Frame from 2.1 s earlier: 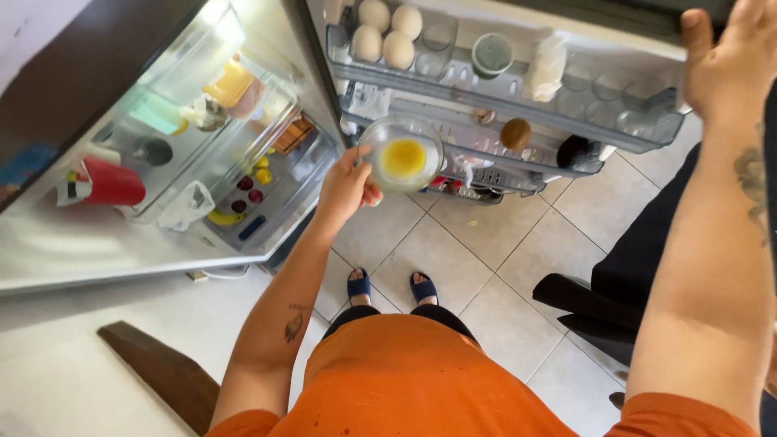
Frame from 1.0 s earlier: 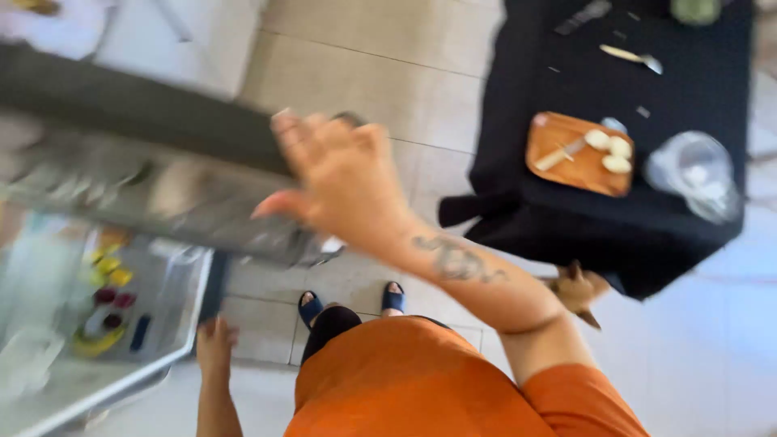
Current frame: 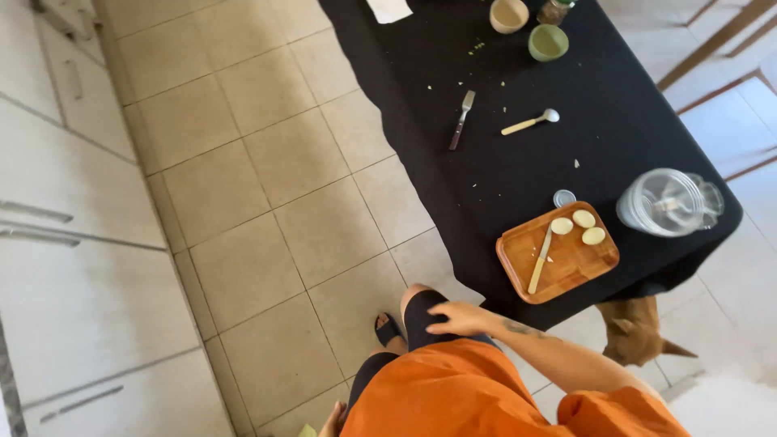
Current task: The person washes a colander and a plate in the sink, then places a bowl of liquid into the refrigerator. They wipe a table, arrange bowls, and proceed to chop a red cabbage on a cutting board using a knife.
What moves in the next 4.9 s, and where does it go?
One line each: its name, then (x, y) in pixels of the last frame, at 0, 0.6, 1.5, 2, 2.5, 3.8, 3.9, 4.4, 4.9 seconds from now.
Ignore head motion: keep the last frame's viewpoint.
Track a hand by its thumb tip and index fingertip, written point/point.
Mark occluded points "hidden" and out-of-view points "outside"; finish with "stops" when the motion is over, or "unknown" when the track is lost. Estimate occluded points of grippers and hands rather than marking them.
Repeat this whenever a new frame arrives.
fork with dark handle: (461, 119) (469, 102) (541, 163) (547, 162) stops
spoon with cream handle: (531, 121) (531, 121) (553, 127) (588, 135) (553, 140) stops
white paper note: (390, 8) (390, 8) (390, 8) (390, 8) (390, 8) (411, 54) (476, 98) (626, 120) (625, 130)
left hand: (321, 383)/(324, 385) (394, 127)/(395, 129) (488, 110)/(513, 96) (448, 215)/(472, 204) (424, 166)/(427, 173) (408, 22)/(408, 12) (457, 38)/(459, 25) unknown
right hand: (427, 332)/(423, 314) (467, 123)/(478, 110) (547, 120)/(560, 115) (580, 124)/(590, 114) (545, 130)/(553, 126) (435, 21)/(459, 30) (502, 58)/(508, 59) (602, 78)/(624, 61) (667, 206)/(683, 207)

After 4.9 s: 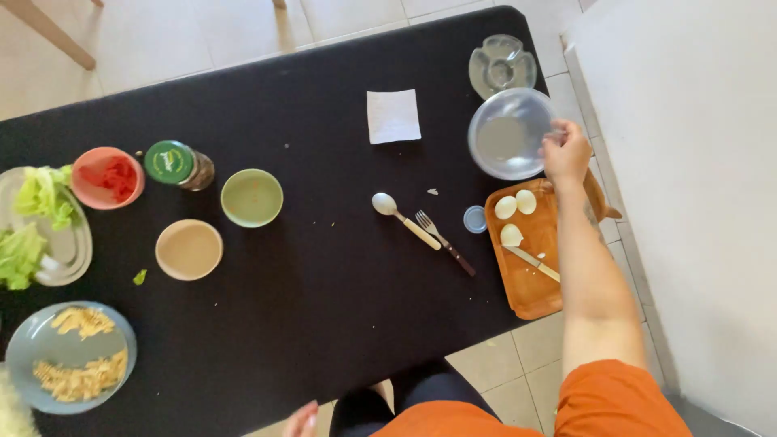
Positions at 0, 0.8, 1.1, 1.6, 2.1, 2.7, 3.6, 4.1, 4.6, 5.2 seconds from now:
fork with dark handle: (444, 243) (444, 243) (444, 243) (444, 243) (444, 243) (444, 243) (444, 243) (444, 243) (467, 194) (418, 324)
spoon with cream handle: (404, 220) (404, 220) (404, 220) (404, 220) (404, 220) (404, 220) (404, 220) (404, 220) (421, 181) (432, 191)
clear plastic bowl: (515, 134) (205, 407) (131, 425) (193, 413) (266, 390) outside (309, 377) (316, 247) (356, 216) (366, 220)
clear plastic bowl: hidden hidden hidden hidden (293, 358) (324, 342) (301, 358) stops
clear plastic bowl: hidden hidden hidden hidden hidden hidden (376, 337) (394, 315) stops
left hand: (310, 409)/(307, 391) (138, 427)/(131, 433) outside (128, 433)/(131, 433) (210, 401)/(196, 409) outside (223, 393)/(241, 376) (264, 280)/(274, 266) (317, 239)/(314, 227) outside
right hand: (537, 143)/(545, 127) (205, 386)/(203, 379) (203, 388)/(201, 380) (252, 428)/(241, 380) (295, 390)/(288, 346) (323, 355)/(319, 333) (387, 352)/(383, 311) (433, 287)/(434, 275) (443, 214)/(435, 202) (265, 373)/(243, 364)

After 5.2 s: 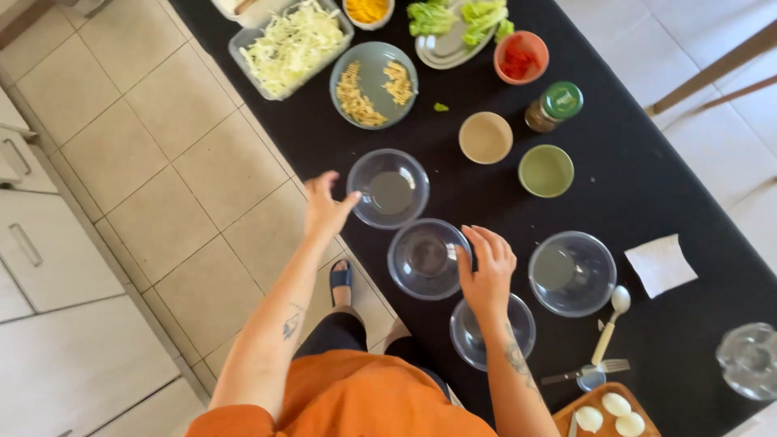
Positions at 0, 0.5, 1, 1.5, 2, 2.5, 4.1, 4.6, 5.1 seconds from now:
left hand: (358, 195)/(337, 176) (193, 314)/(194, 315) (134, 362)/(174, 359) outside outside outside outside unknown
right hand: (460, 249)/(467, 231) (336, 224)/(345, 194) unknown

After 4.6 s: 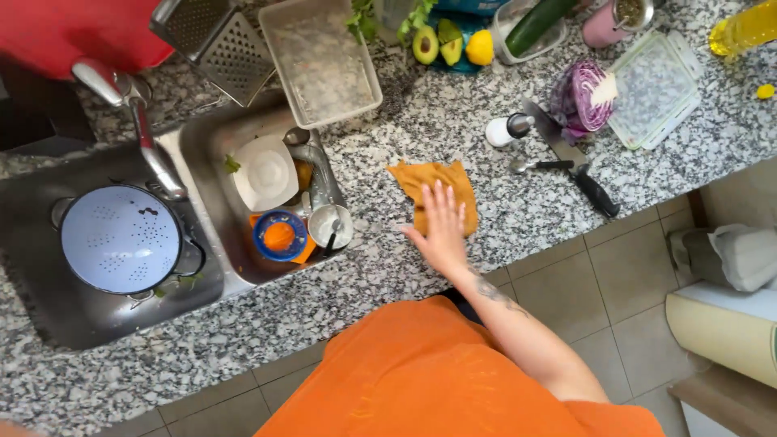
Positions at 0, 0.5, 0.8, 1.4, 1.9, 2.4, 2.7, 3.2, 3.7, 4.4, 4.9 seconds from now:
orange cloth: (437, 194) (388, 177) stops
white cutting board: (241, 155) (370, 247) (428, 204) (423, 216) stops
red cabbage half: (584, 97) (584, 97) (575, 101) (621, 150) (451, 219) (442, 220) (454, 205) (453, 256) (456, 228) (450, 270) (437, 299)
red cabbage leaf: hidden hidden hidden hidden hidden hidden hidden (406, 203) (442, 164) (414, 215) (375, 251)
right hand: (402, 226)/(421, 185) (546, 184)/(544, 175) (607, 109)/(587, 121) (654, 141)/(637, 135) (549, 215)/(470, 210) (504, 199)/(432, 207) (536, 208)/(444, 206) (488, 289)/(447, 223) (488, 242)/(454, 221) (468, 310)/(421, 261) (453, 333)/(424, 275)

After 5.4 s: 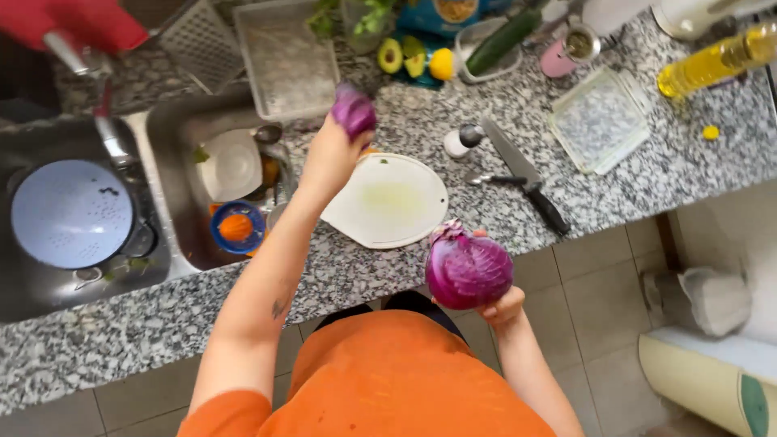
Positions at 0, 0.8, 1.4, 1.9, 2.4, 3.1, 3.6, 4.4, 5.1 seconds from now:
red cabbage half: (469, 269) (398, 212) (385, 210) (382, 211) (385, 212) (385, 211) (385, 211) (389, 209) (392, 208)
large black-handled knife: (526, 176) (526, 176) (561, 181) (417, 211) (421, 212) (416, 214) (414, 215) (428, 197) (407, 212)
red cabbage leaf: (353, 112) (420, 129) stops
left hand: (373, 130)/(354, 128) (434, 233)/(401, 171) (399, 249)/(390, 179) (383, 169)/(400, 159) (397, 220)/(396, 162) (445, 140)/(436, 138) (442, 145)/(433, 140) (372, 231)/(400, 192) (422, 131)/(418, 134)
right hand: (457, 297)/(477, 225) (514, 205)/(528, 180) (559, 219)/(572, 207) (434, 251)/(438, 243) (441, 256)/(446, 249) (426, 247)/(435, 248) (425, 241)/(430, 236) (445, 238)/(454, 240) (426, 256)/(435, 255)

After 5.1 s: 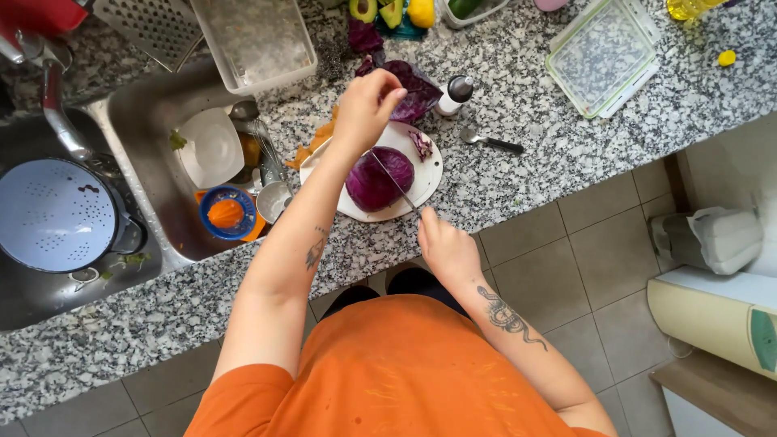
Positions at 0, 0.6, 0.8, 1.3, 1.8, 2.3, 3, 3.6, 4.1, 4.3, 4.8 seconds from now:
red cabbage half: (380, 178) (380, 178) (380, 178) (380, 178) (385, 178) (385, 179) (372, 171) (376, 180) (386, 198) (378, 166) (382, 147)
large black-handled knife: (396, 182) (394, 184) (394, 180) (391, 180) (386, 175) (478, 167) (468, 191) (439, 184) (452, 143) (417, 150) (436, 145)
left hand: (401, 91)/(398, 95) (409, 106)/(405, 107) (408, 100)/(406, 103) (404, 102)/(402, 101) (388, 213)/(357, 154) (394, 204)/(363, 154) (345, 162)/(376, 163) (337, 168)/(387, 197) (352, 172)/(387, 220) (362, 188)/(364, 187) (391, 195)/(385, 119)
right hand: (420, 226)/(429, 224) (420, 227)/(425, 218) (420, 223)/(424, 215) (415, 219)/(419, 214) (409, 221)/(419, 215) (488, 227)/(500, 228) (478, 241)/(487, 242) (441, 238)/(460, 232) (436, 196)/(451, 192) (408, 203)/(418, 197) (421, 194)/(429, 188)

